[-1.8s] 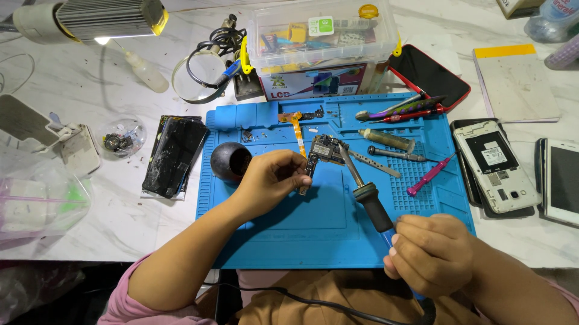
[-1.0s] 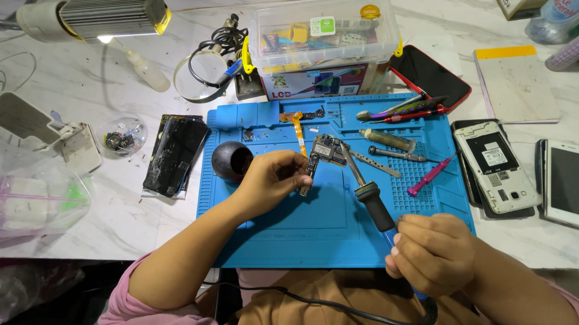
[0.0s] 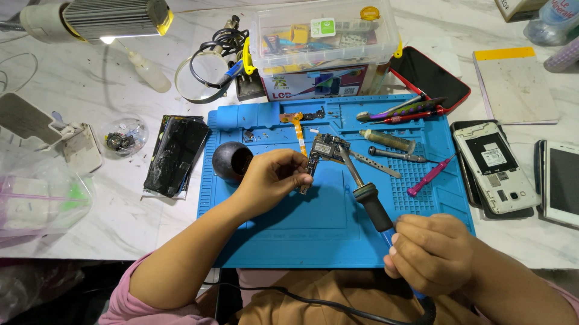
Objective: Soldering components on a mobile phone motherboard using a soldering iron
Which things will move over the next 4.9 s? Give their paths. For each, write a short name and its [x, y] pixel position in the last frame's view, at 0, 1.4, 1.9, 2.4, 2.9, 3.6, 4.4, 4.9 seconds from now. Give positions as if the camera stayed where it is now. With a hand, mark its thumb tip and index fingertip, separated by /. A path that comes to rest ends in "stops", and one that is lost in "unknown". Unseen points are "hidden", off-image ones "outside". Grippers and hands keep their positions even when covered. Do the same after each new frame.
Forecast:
blue and black soldering iron: [377, 212] [371, 208] [371, 210] [395, 199] [394, 208] [393, 206] [392, 206] [397, 208]
phone motherboard: [325, 148] [328, 154] [326, 152] [320, 174] [317, 181] stops
left hand: [313, 178]/[304, 175] [320, 192]/[309, 182] [314, 181]/[306, 179] [297, 164]/[299, 164] [299, 169]/[297, 169] stops
right hand: [387, 260]/[394, 253] [380, 253]/[386, 248] [379, 256]/[386, 250] [442, 220]/[437, 212] [440, 213]/[436, 215] [434, 209]/[437, 212] [433, 209]/[434, 209] [441, 211]/[441, 212]

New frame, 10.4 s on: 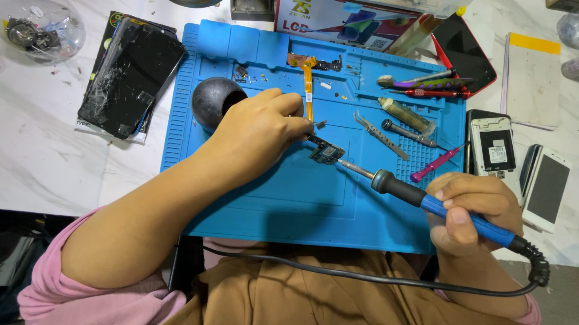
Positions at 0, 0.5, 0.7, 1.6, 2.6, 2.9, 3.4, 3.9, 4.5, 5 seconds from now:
blue and black soldering iron: [404, 192] [404, 192] [404, 192] [406, 194] [407, 192] [400, 190] [397, 193] [387, 205] [377, 213] [377, 213]
left hand: [304, 132]/[304, 134] [306, 132]/[306, 134] [306, 131]/[305, 134] [306, 132]/[306, 133] [309, 171]/[292, 154] [296, 168]/[289, 150] [296, 163]/[289, 151] [296, 158]/[289, 150] [298, 150]/[287, 145] [297, 150]/[288, 145]
right hand: [456, 204]/[451, 202] [454, 203]/[450, 203] [455, 204]/[451, 203] [454, 207]/[449, 210] [456, 203]/[449, 206] [446, 202]/[444, 204] [439, 206]/[433, 206] [412, 235]/[411, 230] [395, 254]/[400, 249] [391, 254]/[398, 250]

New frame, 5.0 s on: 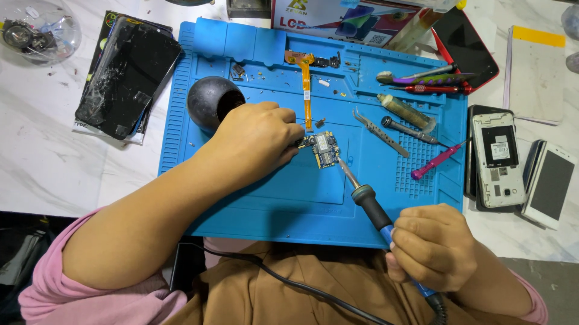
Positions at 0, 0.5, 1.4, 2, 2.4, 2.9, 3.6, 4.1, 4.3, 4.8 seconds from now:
left hand: [295, 149]/[286, 144] [296, 149]/[287, 145] [295, 150]/[285, 143] [296, 148]/[285, 144] [295, 149]/[285, 143] [301, 148]/[288, 138] [307, 153]/[301, 152] [315, 158]/[308, 163] [319, 157]/[311, 161] [319, 158]/[313, 163]

